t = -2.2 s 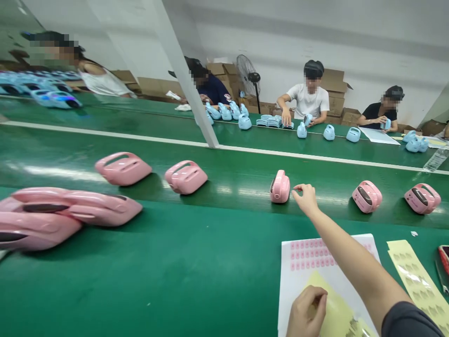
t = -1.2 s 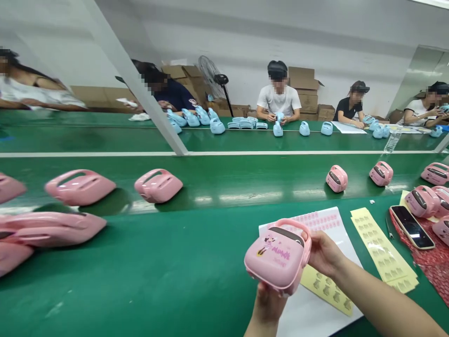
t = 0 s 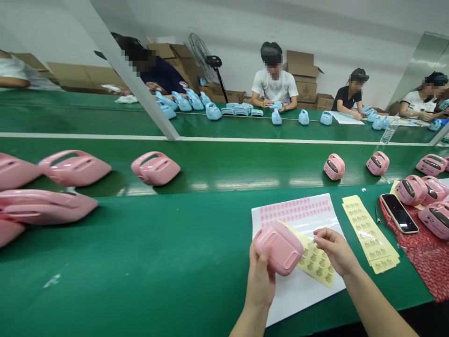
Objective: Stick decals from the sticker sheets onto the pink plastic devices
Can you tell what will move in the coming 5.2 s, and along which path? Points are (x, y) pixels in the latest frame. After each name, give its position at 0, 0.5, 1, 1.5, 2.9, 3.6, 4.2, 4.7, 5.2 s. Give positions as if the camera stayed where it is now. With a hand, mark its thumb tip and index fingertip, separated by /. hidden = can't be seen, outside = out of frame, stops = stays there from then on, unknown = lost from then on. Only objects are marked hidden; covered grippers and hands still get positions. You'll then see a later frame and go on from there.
pink plastic device with handle: (279, 247) (288, 246) (287, 246) (287, 247) (273, 252) (274, 244) (276, 247) (279, 249) (269, 253)
left hand: (267, 240)/(264, 229) (278, 240)/(270, 229) (277, 239)/(269, 228) (277, 239)/(269, 229) (252, 248)/(261, 233) (252, 247)/(268, 231) (256, 247)/(270, 229) (264, 247)/(279, 231) (251, 253)/(261, 236)
right hand: (313, 240)/(317, 241) (296, 242)/(303, 245) (294, 242)/(301, 245) (295, 242)/(301, 245) (308, 208)/(305, 206) (291, 239)/(292, 244) (290, 244)/(293, 248) (294, 243)/(297, 242) (307, 202)/(304, 194)

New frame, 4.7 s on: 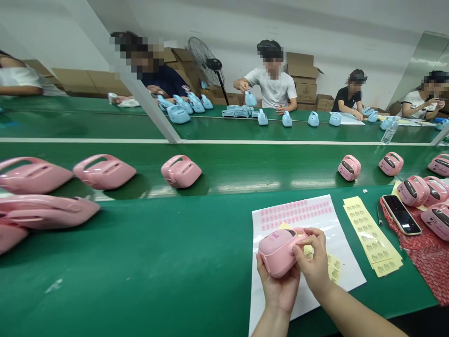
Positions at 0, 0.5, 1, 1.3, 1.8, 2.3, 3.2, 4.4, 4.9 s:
pink plastic device with handle: (281, 252) (271, 257) (284, 259) (291, 265) (294, 268) (295, 282) (323, 168) (334, 168) (334, 168)
yellow sticker sheet: (309, 255) (309, 255) (309, 255) (309, 255) (309, 255) (309, 255) (302, 240) (291, 243) (290, 240)
left hand: (265, 250)/(280, 233) (252, 257)/(263, 239) (292, 282)/(275, 240) (296, 289)/(288, 244) (301, 295)/(291, 247) (298, 333)/(287, 254) (299, 276)/(305, 256) (297, 285)/(305, 262) (217, 188)/(210, 186)
right hand: (296, 246)/(298, 245) (308, 204)/(305, 196) (296, 222)/(299, 227) (294, 254)/(296, 255) (299, 256)/(297, 260) (296, 243)/(294, 246) (324, 182)/(320, 177) (311, 238)/(312, 242) (312, 246)/(312, 250)

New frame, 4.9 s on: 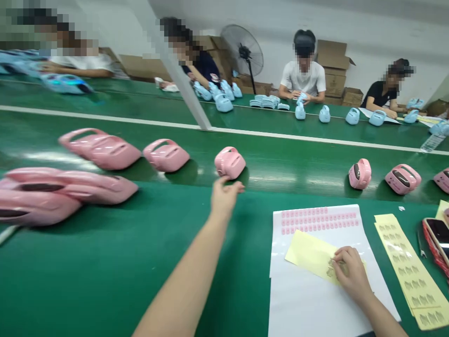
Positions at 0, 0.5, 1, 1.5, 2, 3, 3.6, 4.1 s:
pink plastic device with handle: (229, 163) (240, 168) (259, 177) (321, 282) (340, 296) (341, 320) (336, 315) (334, 314)
yellow sticker sheet: (317, 257) (319, 252) (321, 254) (344, 266) (328, 246) stops
right hand: (335, 261)/(334, 266) (335, 258)/(330, 260) (333, 254)/(330, 262) (347, 250)/(345, 234) (348, 247)/(360, 222) (329, 264)/(328, 271) (326, 264)/(325, 270) (326, 266)/(322, 270)

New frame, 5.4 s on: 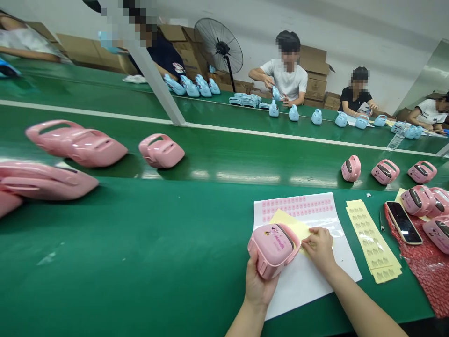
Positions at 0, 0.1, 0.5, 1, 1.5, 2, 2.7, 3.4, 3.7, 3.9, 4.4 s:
pink plastic device with handle: (274, 249) (273, 249) (273, 250) (271, 245) (278, 247) (276, 248) (273, 256) (292, 265) (297, 266) (299, 267) (304, 284)
yellow sticker sheet: (295, 227) (294, 226) (309, 247) stops
left hand: (257, 247)/(260, 230) (257, 246)/(260, 230) (256, 248)/(263, 232) (253, 242)/(265, 225) (259, 243)/(272, 228) (261, 244)/(276, 228) (261, 258)/(263, 231) (284, 286)/(284, 246) (287, 286)/(288, 247) (289, 287)/(289, 247) (298, 305)/(296, 256)
right hand: (305, 242)/(302, 244) (305, 242)/(302, 245) (307, 199)/(302, 195) (294, 227)/(293, 231) (287, 242)/(288, 247) (288, 243)/(286, 247) (300, 200)/(298, 200) (293, 257)/(297, 256) (296, 256)/(301, 259) (298, 256)/(301, 259) (305, 248)/(303, 228)

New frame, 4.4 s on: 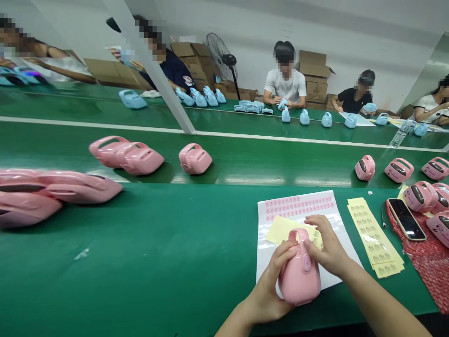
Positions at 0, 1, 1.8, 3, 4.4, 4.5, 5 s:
pink plastic device with handle: hidden (318, 160) (328, 161) stops
pink plastic device with handle: (195, 159) (195, 159) (195, 159) (195, 159) (273, 199) (285, 212) (289, 259)
yellow sticker sheet: (288, 231) (301, 235) (299, 233) (302, 235) stops
left hand: (300, 296)/(296, 250) (297, 264)/(307, 246) (302, 263)/(307, 247) (300, 266)/(306, 250) (284, 231)/(290, 226) (292, 250)/(301, 243) (260, 250)/(290, 243)
right hand: (304, 242)/(302, 224) (318, 166)/(320, 162) (308, 242)/(302, 243) (319, 232)/(315, 232) (313, 225)/(325, 205) (308, 223)/(322, 201) (303, 231)/(306, 202)

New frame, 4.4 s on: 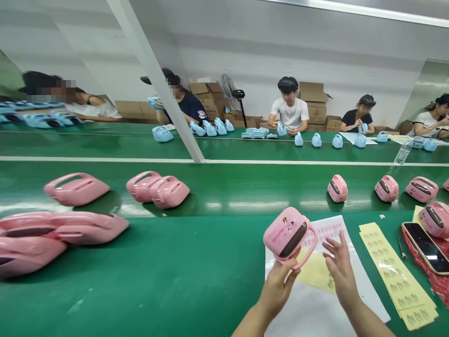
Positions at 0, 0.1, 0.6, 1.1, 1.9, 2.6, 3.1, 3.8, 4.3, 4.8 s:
pink plastic device with handle: (288, 236) (300, 251) (306, 309) (298, 277) (300, 279) (300, 279) (293, 284) (282, 284) (283, 275) (293, 278)
yellow sticker sheet: (314, 271) (314, 271) (314, 271) (314, 271) (314, 271) (314, 271) (328, 270) (346, 279) stops
left hand: (297, 268)/(302, 261) (307, 293)/(316, 282) (272, 294)/(305, 283) (282, 270)/(282, 251) (288, 274)/(278, 258) (288, 272)/(279, 259) (272, 277)/(281, 258) (260, 286)/(282, 261) (260, 280)/(278, 250) (271, 279)/(290, 251)
right hand: (328, 259)/(338, 234) (323, 257)/(335, 230) (318, 268)/(318, 231) (319, 262)/(318, 260) (309, 268)/(311, 275) (314, 275)/(310, 276) (338, 254)/(336, 257) (309, 228)/(304, 222) (301, 262)/(302, 265) (309, 267)/(305, 276)

